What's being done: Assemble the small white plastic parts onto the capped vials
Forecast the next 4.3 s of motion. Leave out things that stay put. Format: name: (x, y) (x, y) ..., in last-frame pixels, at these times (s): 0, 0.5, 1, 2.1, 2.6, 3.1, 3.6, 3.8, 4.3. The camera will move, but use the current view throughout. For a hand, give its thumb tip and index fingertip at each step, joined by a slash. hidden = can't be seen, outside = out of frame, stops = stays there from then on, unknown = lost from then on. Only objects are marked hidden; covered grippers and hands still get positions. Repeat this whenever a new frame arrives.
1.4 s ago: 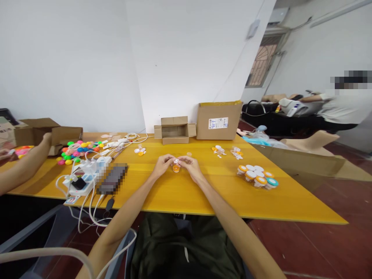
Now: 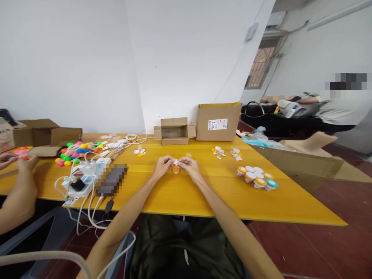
small white plastic part: (176, 162) (177, 162) (177, 162) (177, 162) (176, 162) (176, 162) (176, 161) (175, 160) (169, 156)
left hand: (176, 159)/(175, 163) (177, 161)/(177, 162) (177, 161)/(177, 162) (178, 162)/(175, 163) (179, 163)/(175, 164) (179, 163)/(176, 163) (179, 163)/(176, 163) (178, 161)/(173, 161) (172, 156)/(167, 158)

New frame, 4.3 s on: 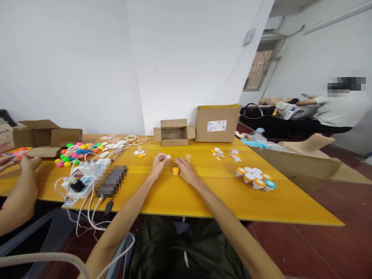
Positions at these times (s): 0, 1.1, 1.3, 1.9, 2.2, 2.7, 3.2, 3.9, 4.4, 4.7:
small white plastic part: (169, 157) (170, 161) (170, 161) (172, 161) (172, 162) (173, 162) stops
left hand: (171, 157)/(167, 159) (173, 163)/(170, 162) (173, 163)/(170, 162) (174, 164)/(173, 163) (175, 164)/(174, 163) (176, 165)/(174, 163) (176, 162)/(177, 162) stops

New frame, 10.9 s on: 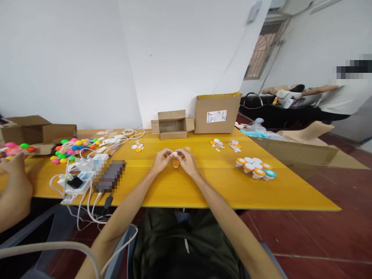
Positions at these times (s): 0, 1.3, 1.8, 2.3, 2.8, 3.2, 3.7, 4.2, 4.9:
left hand: (174, 154)/(174, 155) (175, 154)/(175, 154) (175, 153)/(174, 156) (179, 162)/(176, 156) (177, 166)/(176, 159) (178, 166)/(176, 161) stops

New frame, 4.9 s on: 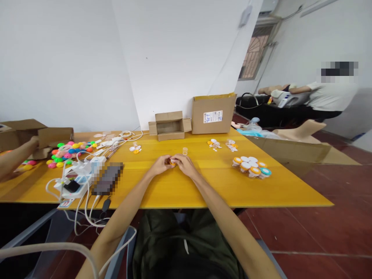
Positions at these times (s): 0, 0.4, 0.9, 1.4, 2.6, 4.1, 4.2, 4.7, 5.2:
orange round cap: (172, 164) (172, 164) (172, 164) (172, 164) (172, 164) (173, 157) stops
left hand: (174, 166)/(173, 165) (174, 167)/(172, 165) (175, 167)/(173, 165) (175, 166)/(173, 165) (175, 166)/(173, 165) (175, 160)/(172, 156) stops
right hand: (172, 160)/(168, 163) (171, 160)/(168, 162) (171, 161)/(169, 162) (171, 160)/(168, 162) (171, 161)/(169, 161) (172, 157)/(172, 156) stops

